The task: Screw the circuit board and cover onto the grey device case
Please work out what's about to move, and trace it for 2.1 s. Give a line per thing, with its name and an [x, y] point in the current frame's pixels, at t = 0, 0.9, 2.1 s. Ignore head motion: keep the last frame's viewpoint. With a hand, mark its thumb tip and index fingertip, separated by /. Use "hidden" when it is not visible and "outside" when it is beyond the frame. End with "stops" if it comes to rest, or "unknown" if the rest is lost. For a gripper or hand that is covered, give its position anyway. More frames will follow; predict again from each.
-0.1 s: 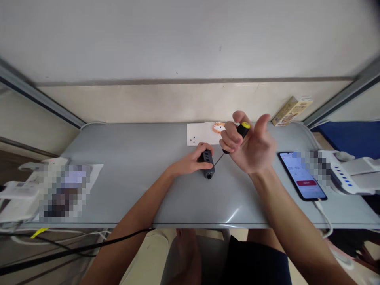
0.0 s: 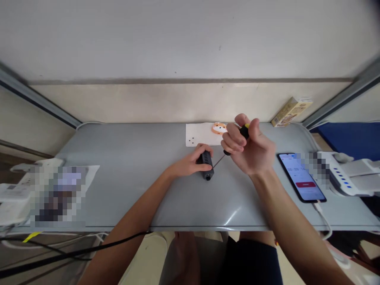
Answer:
right hand: [256, 116]/[244, 128] [248, 116]/[234, 126] [251, 114]/[241, 130]

